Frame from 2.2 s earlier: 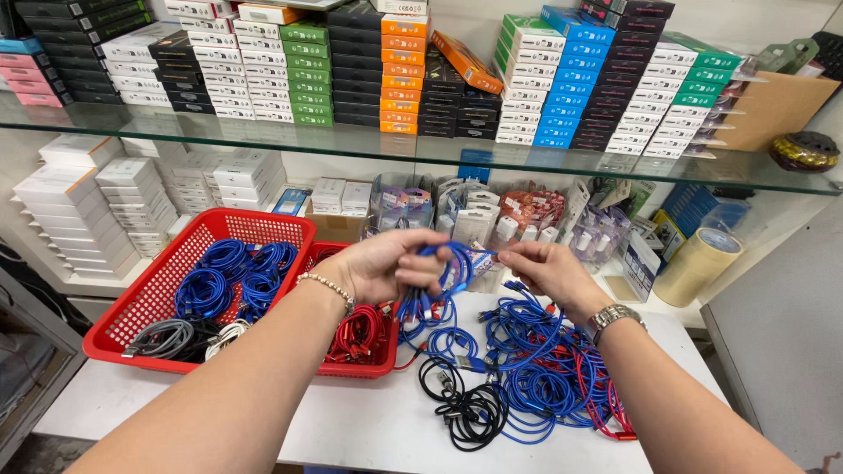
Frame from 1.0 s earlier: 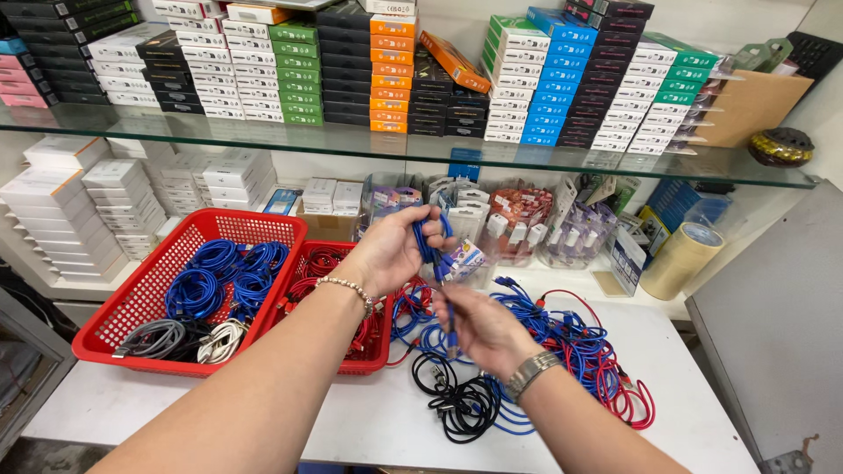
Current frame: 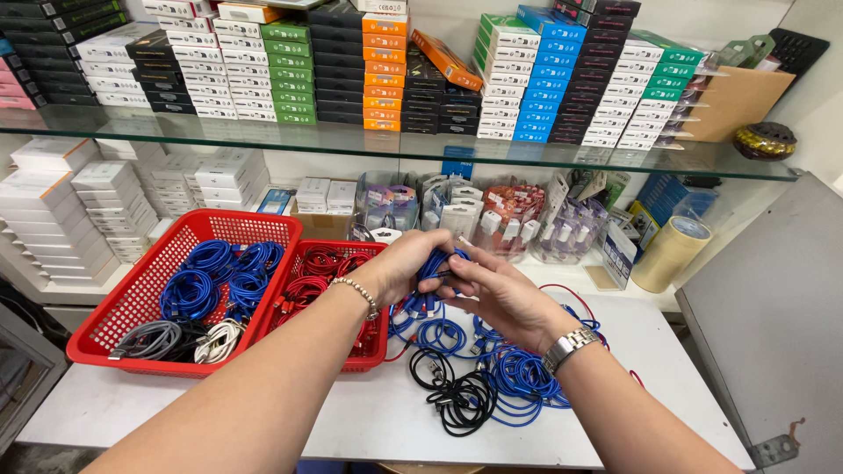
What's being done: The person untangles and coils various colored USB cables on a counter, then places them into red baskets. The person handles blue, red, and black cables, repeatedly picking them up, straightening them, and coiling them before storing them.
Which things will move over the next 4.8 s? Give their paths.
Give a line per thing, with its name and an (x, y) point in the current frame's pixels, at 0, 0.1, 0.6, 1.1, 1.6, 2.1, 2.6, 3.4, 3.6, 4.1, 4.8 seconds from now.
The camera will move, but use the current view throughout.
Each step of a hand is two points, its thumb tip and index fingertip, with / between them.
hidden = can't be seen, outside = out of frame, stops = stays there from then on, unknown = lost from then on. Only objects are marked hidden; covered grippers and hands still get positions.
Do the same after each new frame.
blue braided USB cable: (441, 266) (443, 267) (472, 269) (477, 279) (449, 260) (410, 257) (297, 266) (208, 279) (200, 286) (194, 290) (206, 288)
left hand: (449, 244)/(458, 266) (455, 244)/(462, 265) (470, 256)/(472, 261) (472, 280)/(473, 272) (445, 247)/(441, 237) (392, 257)/(389, 249) (269, 268)/(267, 264) (174, 285)/(166, 284) (160, 286)/(155, 278) (146, 285)/(134, 282) (167, 277)/(154, 277)
right hand: (454, 259)/(440, 256) (460, 260)/(447, 261) (479, 251)/(472, 253) (481, 275)/(473, 274) (470, 254)/(460, 258) (434, 254)/(428, 258) (313, 257)/(312, 257) (215, 266)/(220, 260) (204, 270)/(208, 261) (193, 272)/(202, 262) (217, 267)/(208, 263)

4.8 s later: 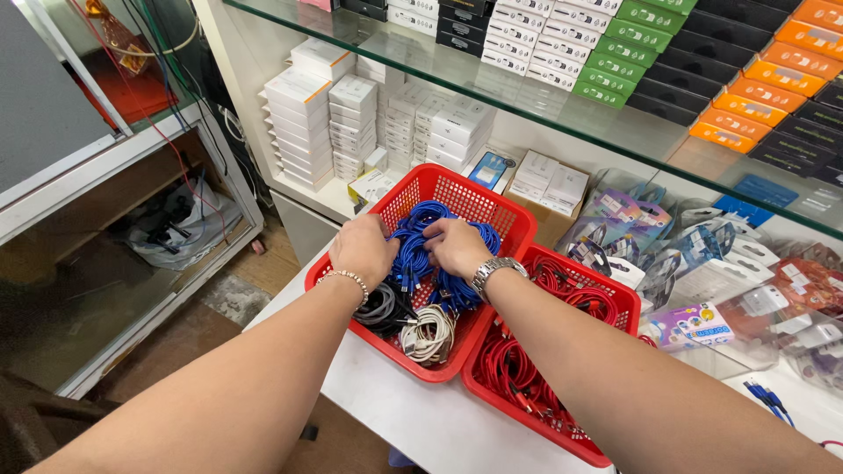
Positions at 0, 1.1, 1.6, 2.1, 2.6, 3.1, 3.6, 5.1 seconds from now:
blue braided USB cable: (412, 255) (393, 258) stops
black braided USB cable: outside outside outside outside outside (694, 447) (751, 393) (813, 386)
left hand: (396, 243)/(383, 236) (464, 248)/(458, 247) (593, 293)/(585, 288) (740, 395)/(727, 388) (733, 431)/(717, 422) outside/(731, 470) (808, 418)/(796, 434) outside
right hand: (436, 244)/(425, 233) (486, 233)/(474, 229) (605, 294)/(593, 284) (749, 420)/(730, 399) outside (796, 450)/(779, 450) outside outside

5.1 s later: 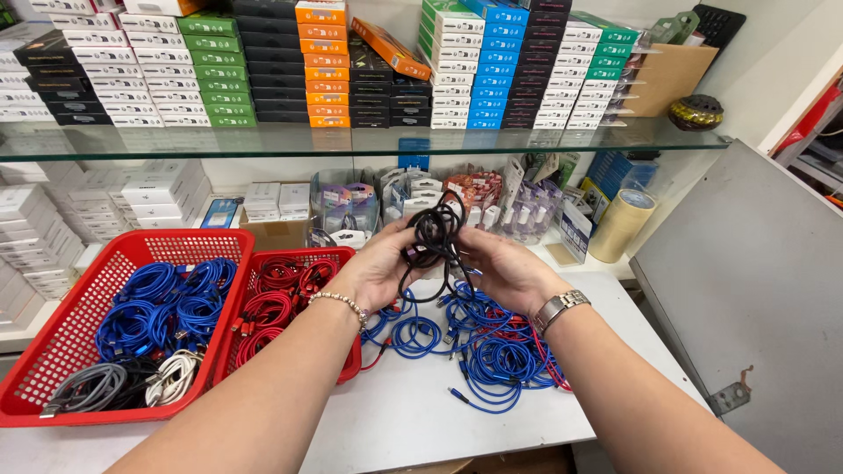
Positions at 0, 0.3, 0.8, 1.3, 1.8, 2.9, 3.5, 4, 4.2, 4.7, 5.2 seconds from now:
black braided USB cable: (436, 237) (431, 237) (430, 240) (420, 246) (420, 255) (438, 263) (424, 233) (437, 239) (442, 235) (388, 223) (446, 232)
left hand: (424, 226)/(429, 219) (421, 231)/(420, 229) (435, 213)/(437, 214) (420, 216)/(426, 220) (426, 249)/(429, 237) (443, 260)/(446, 252) (414, 223)/(429, 225) (432, 240)/(436, 247) (438, 231)/(448, 231) (381, 212)/(385, 214) (444, 224)/(445, 230)
right hand: (463, 232)/(452, 234) (447, 245)/(440, 246) (468, 227)/(463, 241) (445, 245)/(442, 251) (446, 255)/(440, 262) (472, 229)/(469, 242) (467, 228)/(458, 225) (480, 235)/(468, 237) (476, 249)/(468, 243) (583, 260)/(575, 258) (481, 256)/(478, 243)

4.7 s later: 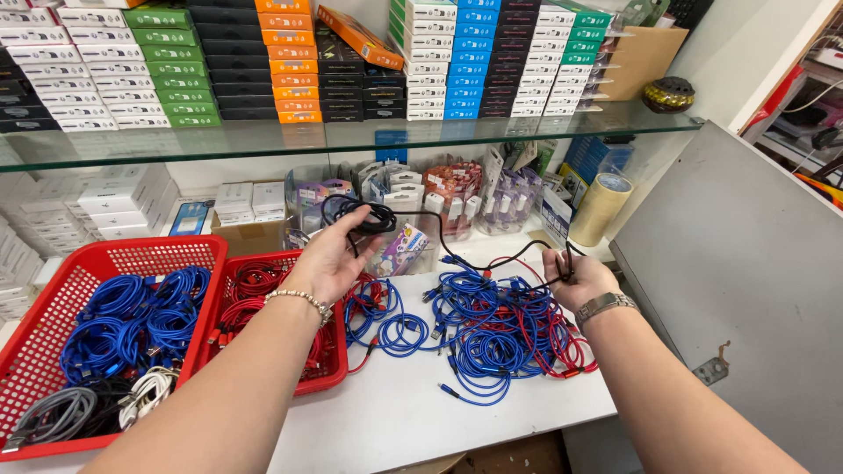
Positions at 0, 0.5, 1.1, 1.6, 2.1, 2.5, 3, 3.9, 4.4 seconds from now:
black braided USB cable: (371, 221) (434, 230) (412, 250) (359, 252) (408, 254) (451, 228) (456, 248) (445, 251) (447, 185)
left hand: (363, 212)/(368, 213) (429, 222)/(430, 228) (378, 224)/(394, 231) (327, 217)/(337, 229) (374, 212)/(393, 220) (337, 224)/(360, 233) (450, 265)/(427, 247) (447, 236)/(432, 205) (380, 212)/(364, 203)
right hand: (570, 251)/(562, 249) (468, 253)/(465, 239) (512, 234)/(515, 197) (565, 236)/(569, 242) (465, 246)/(451, 238) (496, 239)/(496, 244) (479, 233)/(474, 245) (476, 228)/(477, 243) (515, 216)/(506, 230)

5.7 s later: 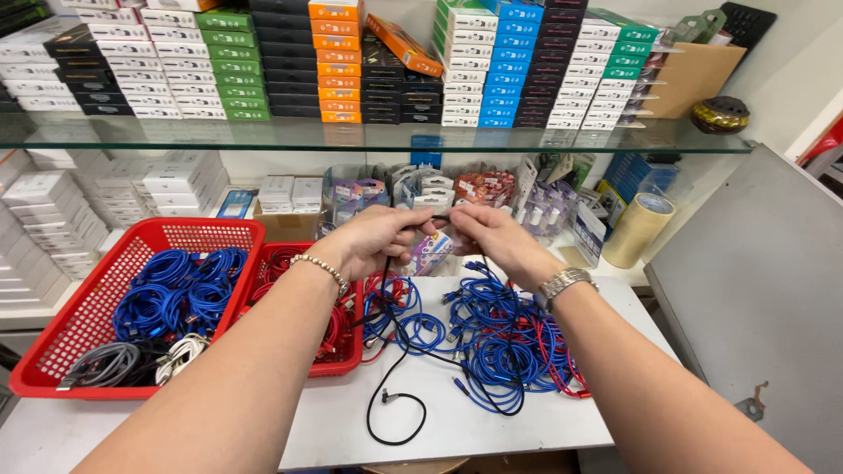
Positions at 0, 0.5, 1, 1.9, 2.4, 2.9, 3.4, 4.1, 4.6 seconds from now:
black braided USB cable: (435, 221) (400, 263) (407, 274) (378, 236) (376, 232) (389, 265) (402, 222) (390, 274) (366, 203)
left hand: (425, 212)/(429, 234) (404, 250)/(408, 271) (398, 274)/(402, 297) (335, 198)/(357, 200) (351, 188)/(375, 196) (394, 242)/(407, 262) (377, 185)/(397, 198) (400, 252)/(408, 277) (344, 164)/(359, 165)
right hand: (453, 221)/(442, 232) (416, 250)/(416, 258) (472, 229)/(473, 238) (427, 277)/(412, 284) (420, 276)/(409, 272) (406, 252)/(408, 269) (439, 201)/(424, 211) (435, 240)/(434, 249) (376, 273)/(361, 279)

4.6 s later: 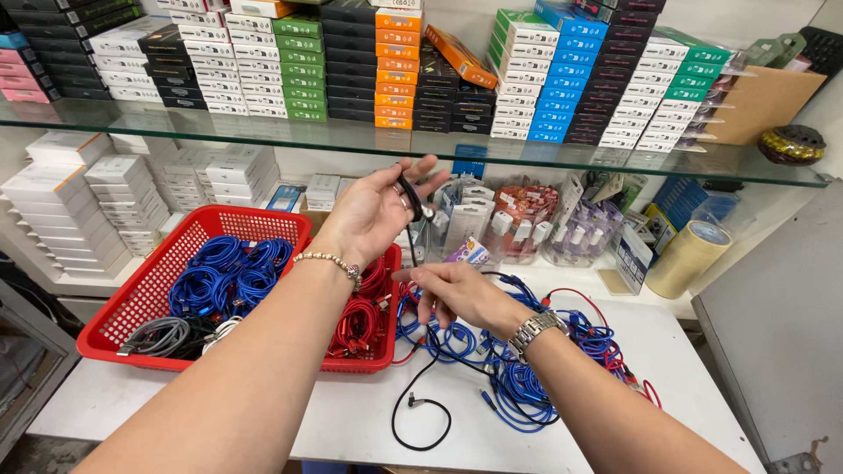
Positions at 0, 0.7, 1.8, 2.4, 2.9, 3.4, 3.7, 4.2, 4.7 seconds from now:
black braided USB cable: (412, 204) (435, 225) (428, 229) (404, 276) (370, 201) (378, 214) (421, 278) (363, 187) (327, 176)
left hand: (394, 164)/(409, 167) (420, 192)/(424, 209) (416, 217)/(417, 238) (409, 252)/(399, 268) (344, 167)/(347, 176) (386, 203)/(380, 209) (431, 247)/(425, 276) (343, 158)/(351, 163) (301, 146)/(314, 142)
right hand: (415, 274)/(399, 279) (478, 220)/(467, 224) (476, 241)/(449, 252) (537, 192)/(521, 207) (489, 245)/(487, 253) (421, 269)/(414, 280) (471, 248)/(470, 250) (483, 243)/(468, 248) (424, 284)/(413, 291)

